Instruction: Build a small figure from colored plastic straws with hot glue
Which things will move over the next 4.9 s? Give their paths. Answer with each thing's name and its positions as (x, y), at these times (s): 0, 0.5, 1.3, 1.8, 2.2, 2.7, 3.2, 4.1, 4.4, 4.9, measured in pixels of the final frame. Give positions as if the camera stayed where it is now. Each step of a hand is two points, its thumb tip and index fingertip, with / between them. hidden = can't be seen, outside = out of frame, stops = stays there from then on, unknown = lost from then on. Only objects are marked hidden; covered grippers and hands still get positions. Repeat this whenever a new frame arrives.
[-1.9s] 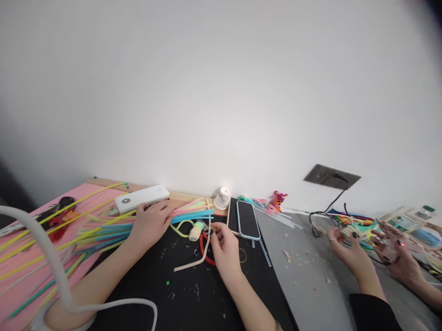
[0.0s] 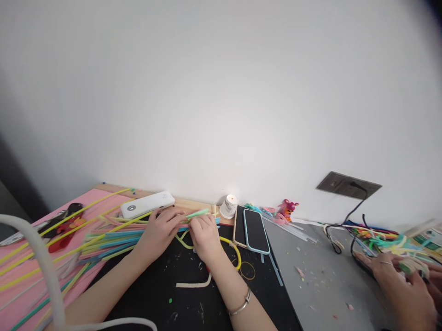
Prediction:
pink pipe cleaner: hidden (189, 223) (196, 214) (218, 207) (224, 206) (215, 209) (212, 210) (205, 216) (217, 211) (243, 194)
left hand: (178, 222)/(186, 220) (178, 220)/(181, 224) (178, 221)/(179, 225) (178, 223)/(177, 227) (177, 222)/(178, 225) (175, 221)/(176, 225) (177, 220)/(175, 225) (181, 224)/(175, 233) (180, 222)/(170, 232) (179, 229)/(184, 218)
right hand: (192, 224)/(190, 231) (196, 221)/(196, 225) (208, 200)/(203, 212) (241, 191)/(233, 200) (246, 190)/(239, 199) (220, 197)/(218, 204) (202, 204)/(200, 215) (195, 213)/(197, 226) (213, 204)/(210, 215) (232, 199)/(232, 207)

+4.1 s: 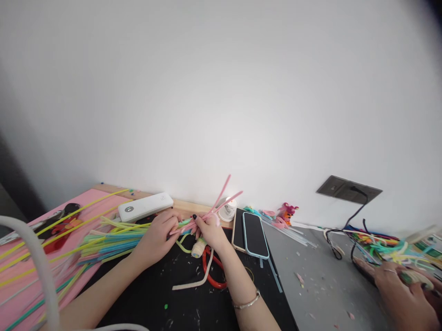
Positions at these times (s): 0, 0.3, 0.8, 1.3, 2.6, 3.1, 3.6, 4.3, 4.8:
pink pipe cleaner: (203, 219) (215, 214) (242, 196) (204, 205) (197, 204) (220, 195) (248, 187) (274, 199) (225, 198)
small bunch of pink pipe cleaners: hidden hidden hidden hidden hidden (189, 221) (205, 212) (227, 205) (189, 256)
left hand: (178, 227)/(172, 236) (178, 225)/(167, 234) (177, 232)/(182, 221) (178, 225)/(181, 221) (179, 227)/(187, 225) (176, 226)/(178, 232) (176, 226)/(179, 233) (164, 219)/(180, 209) (191, 238)/(196, 240)
right hand: (193, 216)/(195, 229) (212, 207)/(209, 218) (231, 202)/(231, 210) (213, 223)/(214, 222) (210, 222)/(213, 225) (210, 208)/(210, 210) (236, 192)/(231, 192) (270, 190)/(267, 198) (212, 206)/(211, 213)

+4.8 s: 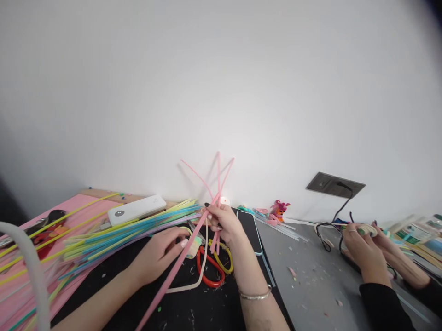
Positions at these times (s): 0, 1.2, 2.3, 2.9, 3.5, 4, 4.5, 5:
pink pipe cleaner: (218, 197) (165, 218) (179, 239) (185, 234) (190, 228) (196, 230) (198, 225) (191, 225)
small bunch of pink pipe cleaners: (183, 256) (163, 217) (177, 237) (184, 233) (188, 228) (194, 230) (197, 225) (190, 225)
left hand: (185, 238)/(191, 239) (172, 219)/(174, 220) (164, 212)/(163, 219) (169, 214)/(172, 221) (163, 212)/(157, 203) (163, 214)/(162, 208) (164, 214)/(163, 211) (163, 213)/(159, 208)
right hand: (205, 205)/(205, 212) (183, 222)/(180, 230) (203, 256)/(208, 269) (226, 230)/(225, 238) unknown

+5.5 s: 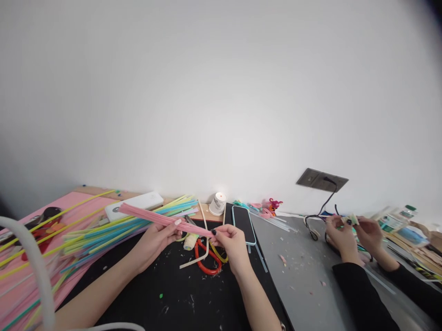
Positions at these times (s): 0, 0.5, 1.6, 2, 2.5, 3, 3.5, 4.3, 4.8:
pink pipe cleaner: (171, 222) (186, 254) (224, 219) (225, 214) (226, 213) (181, 226) (173, 223) (175, 220) (186, 242)
small bunch of pink pipe cleaners: (169, 222) (182, 247) (153, 224) (151, 228) (149, 234) stops
left hand: (180, 220)/(182, 223) (192, 235)/(187, 247) (165, 213)/(165, 196) unknown
right hand: (214, 231)/(216, 232) (187, 262)/(186, 262) (221, 225)/(219, 234) (222, 228)/(219, 235) (223, 227)/(219, 235) (196, 252)/(193, 260) (216, 233)/(209, 236) (214, 229)/(209, 236) (222, 225)/(220, 223)

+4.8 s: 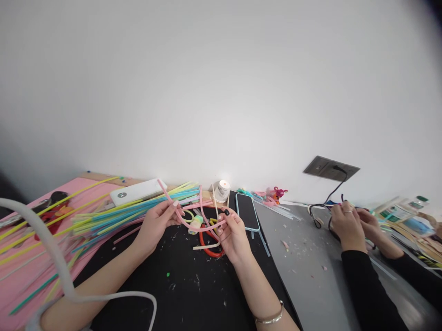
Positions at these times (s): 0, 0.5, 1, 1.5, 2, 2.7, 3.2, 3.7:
pink pipe cleaner: (191, 227) (213, 230) (228, 227) (234, 228) (235, 224) (226, 216) (215, 214) (208, 212)
left hand: (180, 203)/(181, 209) (188, 209)/(193, 217) (193, 217)/(196, 223) (192, 217)/(187, 230) (195, 223)/(193, 236) (198, 227)/(191, 245) (203, 250)/(188, 268) (206, 265)/(181, 278)
right hand: (226, 212)/(224, 210) (204, 224)/(206, 230) (203, 227)/(204, 227) (199, 230)/(201, 229) (203, 226)/(205, 229) (205, 224)/(206, 229) (201, 230)/(205, 238) (193, 242)/(199, 249)

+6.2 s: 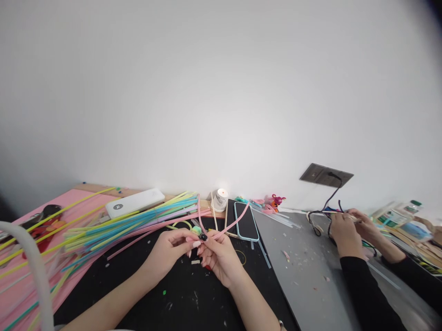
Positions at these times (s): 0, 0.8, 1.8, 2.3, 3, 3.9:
pink pipe cleaner: (229, 227) (238, 228) (238, 227) (226, 223) (218, 224) (212, 281)
left hand: (200, 242)/(199, 243) (196, 241)/(200, 243) (193, 233)/(195, 234) (198, 247)/(200, 254) (196, 242)/(196, 251) (191, 236)/(191, 237)
right hand: (205, 235)/(204, 242) (203, 234)/(204, 242) (211, 229)/(211, 238) (201, 235)/(203, 246) (204, 236)/(198, 235) (200, 240)/(201, 236)

